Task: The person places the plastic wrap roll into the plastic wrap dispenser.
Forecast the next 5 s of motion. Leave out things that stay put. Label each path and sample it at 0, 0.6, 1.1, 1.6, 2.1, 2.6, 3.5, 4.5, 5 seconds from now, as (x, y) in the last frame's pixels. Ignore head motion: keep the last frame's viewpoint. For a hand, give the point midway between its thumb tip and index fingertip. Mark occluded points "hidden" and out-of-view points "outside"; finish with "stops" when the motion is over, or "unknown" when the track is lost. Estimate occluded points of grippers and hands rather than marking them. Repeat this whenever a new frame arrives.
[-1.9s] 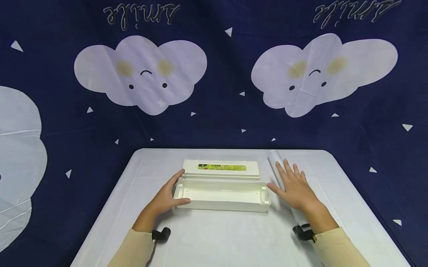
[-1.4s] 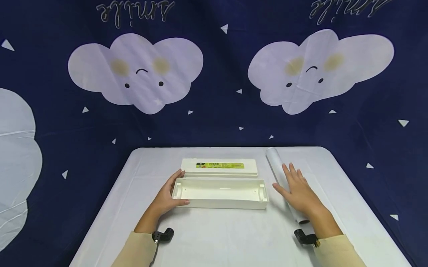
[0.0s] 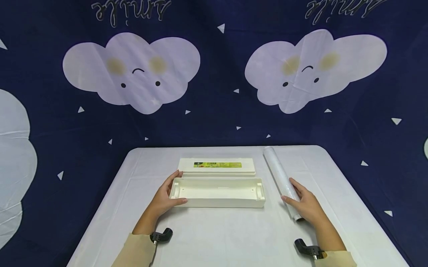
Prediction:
plastic wrap roll: (282, 181) (282, 181) (282, 182) (280, 181) (281, 178) (274, 172) (240, 173) (219, 182) (218, 187)
right hand: (288, 187) (287, 190) (288, 190) (287, 190) (288, 186) (283, 180) (254, 182) (239, 187) (237, 190)

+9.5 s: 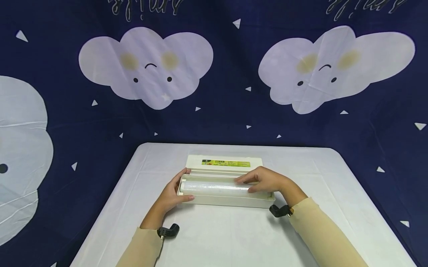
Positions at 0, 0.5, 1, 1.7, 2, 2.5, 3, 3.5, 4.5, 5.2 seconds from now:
left hand: (191, 183) (191, 183) (191, 183) (191, 183) (191, 183) (189, 179) (180, 163) (184, 158) (195, 165) (197, 167)
right hand: (243, 188) (252, 186) (265, 181) (265, 189) stops

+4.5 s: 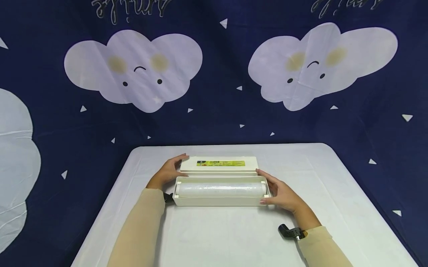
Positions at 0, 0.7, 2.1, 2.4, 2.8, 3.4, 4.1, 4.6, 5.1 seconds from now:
white dispenser lid with yellow-green label: (219, 164) (220, 165) (212, 156) (217, 164) (219, 173) (219, 176) (221, 176) (221, 180) (221, 182)
left hand: (189, 167) (191, 168) (176, 164) (179, 168) (179, 177) (179, 182) (181, 183) (181, 186) (181, 188)
right hand: (260, 186) (260, 186) (260, 186) (261, 187) (261, 186) (263, 184) (265, 177) (265, 180) (263, 183)

